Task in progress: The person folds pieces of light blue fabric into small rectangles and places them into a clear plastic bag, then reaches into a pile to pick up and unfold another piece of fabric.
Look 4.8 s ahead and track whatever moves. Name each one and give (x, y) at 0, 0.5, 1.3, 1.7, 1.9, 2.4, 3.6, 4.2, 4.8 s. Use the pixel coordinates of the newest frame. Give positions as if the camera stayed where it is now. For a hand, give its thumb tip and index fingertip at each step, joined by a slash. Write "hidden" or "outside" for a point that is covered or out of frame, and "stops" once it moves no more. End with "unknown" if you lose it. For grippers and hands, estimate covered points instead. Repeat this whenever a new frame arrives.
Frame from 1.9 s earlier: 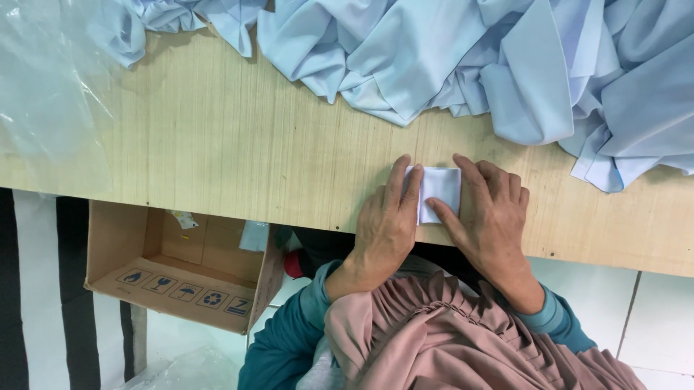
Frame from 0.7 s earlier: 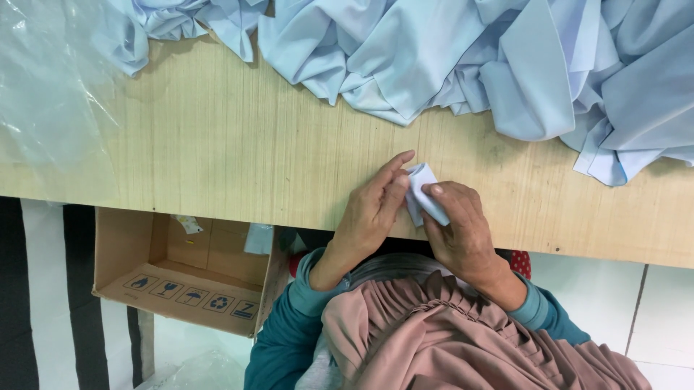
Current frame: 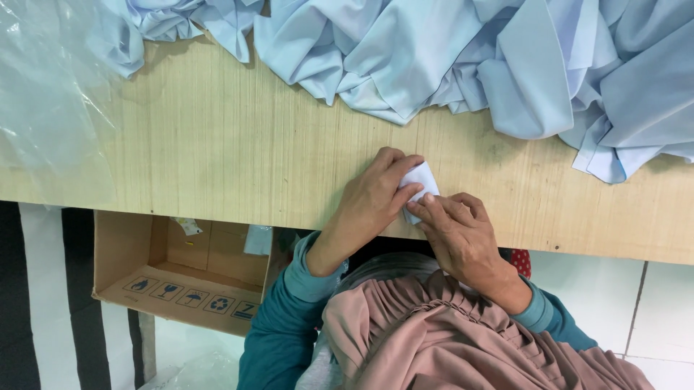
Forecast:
small folded light blue fabric: (419, 191) (424, 194) (413, 149) (413, 152) (414, 154) (415, 157) (410, 149) (412, 150) (415, 146)
left hand: (421, 186)/(420, 160) (425, 184)/(424, 162) (406, 145)/(401, 111) (408, 154)/(403, 116) (411, 161)/(406, 120) (413, 165)/(407, 126) (402, 155)/(398, 119) (403, 157)/(399, 120) (412, 158)/(395, 113)
right hand: (421, 222)/(422, 193) (421, 207)/(438, 159) (426, 192)/(416, 148) (429, 184)/(416, 154) (431, 186)/(418, 161) (428, 182)/(421, 164) (445, 166)/(432, 146) (437, 174)/(441, 141) (439, 164)/(445, 145)

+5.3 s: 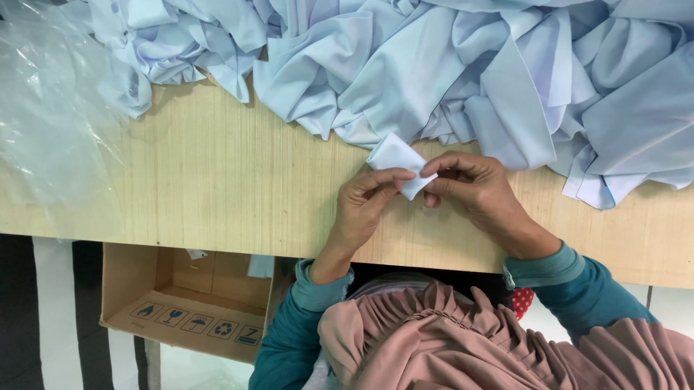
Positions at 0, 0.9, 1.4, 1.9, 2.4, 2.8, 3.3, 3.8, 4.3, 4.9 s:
small folded light blue fabric: (401, 166) (404, 166) (393, 175) (323, 210) (210, 187) (219, 192) (273, 208) (309, 249) (348, 159) (315, 208)
clear plastic bag: hidden hidden hidden hidden (104, 96) (109, 97) (179, 141) (245, 209) (321, 188) (310, 221)
left hand: (398, 183)/(408, 172) (407, 187)/(406, 155) (386, 171)/(379, 143) (337, 188)/(320, 163) (190, 173)/(164, 161) (188, 150)/(177, 142) (233, 174)/(223, 165) (329, 206)/(313, 186) (377, 231)/(377, 207) (309, 203)/(290, 179)
right hand: (425, 186)/(424, 174) (422, 179)/(421, 148) (416, 178)/(413, 149) (360, 182)/(344, 169) (241, 162)/(211, 121) (257, 167)/(236, 160) (304, 182)/(291, 172) (334, 215)/(322, 201) (411, 160)/(415, 150) (348, 201)/(343, 176)

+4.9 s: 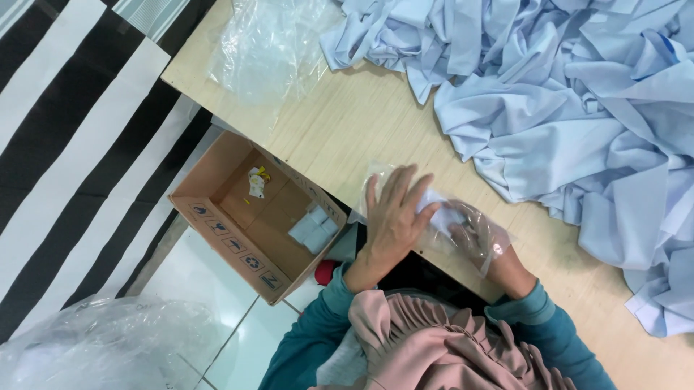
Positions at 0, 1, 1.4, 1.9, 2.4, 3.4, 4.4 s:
small folded light blue fabric: (439, 212) (421, 170) (401, 164) (376, 162) (399, 165) (411, 117) (411, 117)
clear plastic bag: (434, 220) (426, 180) (429, 178) (417, 178) (452, 192) (501, 154) (501, 154)
large light blue fabric piece: (672, 265) (672, 265) (672, 265) (672, 265) (672, 265) outside (564, 254)
left hand: (441, 205)/(436, 178) (431, 224)/(432, 183) (432, 230)/(434, 188) (427, 230)/(433, 193) (430, 239)/(436, 195) (457, 173)/(464, 149) (508, 212)/(504, 208)
right hand: (448, 226)/(452, 204) (459, 206)/(450, 193) (461, 223)/(437, 176) (440, 217)/(408, 165) (512, 213)/(481, 193) outside (649, 302)/(667, 281)

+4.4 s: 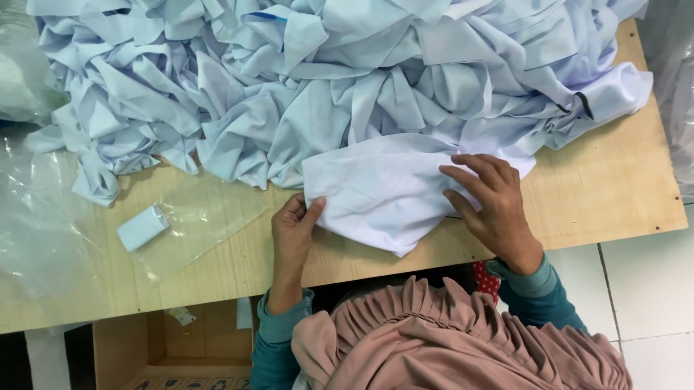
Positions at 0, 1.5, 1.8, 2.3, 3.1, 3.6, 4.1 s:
large light blue fabric piece: (385, 193) (360, 192) (359, 177) (381, 135) (360, 218) (359, 220) (381, 221)
left hand: (321, 200)/(321, 195) (282, 182)/(286, 185) (258, 169)/(269, 169) (269, 151)/(261, 136) (271, 256)/(276, 265) (247, 215)/(256, 203) (273, 180)/(267, 175)
right hand: (447, 188)/(440, 166) (409, 154)/(408, 139) (422, 144)/(422, 130) (473, 88)/(479, 78) (414, 267)/(409, 263) (463, 177)/(467, 166) (503, 193)/(509, 190)

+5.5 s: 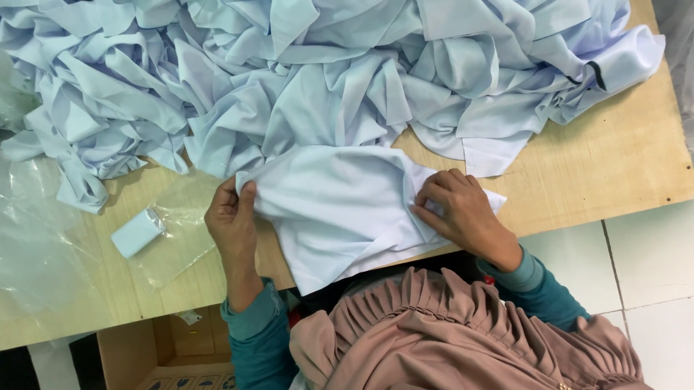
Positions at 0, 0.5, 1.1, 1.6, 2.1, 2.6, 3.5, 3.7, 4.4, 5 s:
large light blue fabric piece: (352, 211) (334, 215) (359, 203) (351, 209) (359, 196) (352, 204) (364, 185) (368, 180) (367, 192) (370, 192)
left hand: (249, 184)/(246, 175) (233, 191)/(228, 184) (241, 179)/(235, 172) (237, 180)/(227, 179) (235, 181)/(224, 177) (227, 181)/(225, 171) (279, 215)/(264, 204) (294, 227)/(277, 221) (277, 232)/(267, 222) (292, 234)/(292, 223)
right hand: (417, 209)/(423, 203) (414, 203)/(420, 195) (486, 90)/(487, 89) (452, 136)/(459, 120) (476, 79)/(476, 64) (374, 171)/(388, 165) (441, 169)/(458, 106) (491, 153)/(502, 110) (477, 198)/(482, 177) (485, 235)/(478, 229)

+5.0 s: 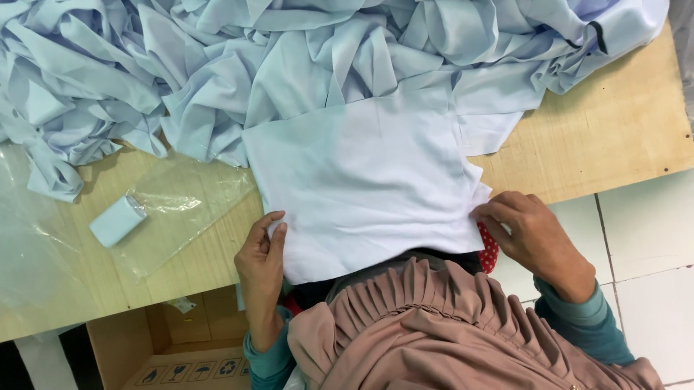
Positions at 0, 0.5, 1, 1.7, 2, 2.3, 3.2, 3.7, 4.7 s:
large light blue fabric piece: (363, 182) (358, 174) (359, 167) (360, 168) (355, 171) (372, 177) (393, 172) (371, 165) (348, 172)
left hand: (282, 228)/(283, 217) (269, 216)/(268, 202) (269, 198)/(267, 183) (263, 226)/(255, 212) (275, 209)/(270, 196) (377, 128)/(378, 108) (435, 73)/(432, 65) (301, 169)/(315, 160) (278, 278)/(285, 263)
right hand: (482, 223)/(475, 216) (442, 124)/(447, 110) (439, 87)/(445, 80) (458, 105)/(470, 98) (436, 127)/(451, 126) (435, 156)/(452, 152) (473, 190)/(481, 192) (456, 219)/(461, 203) (425, 212)/(408, 207)

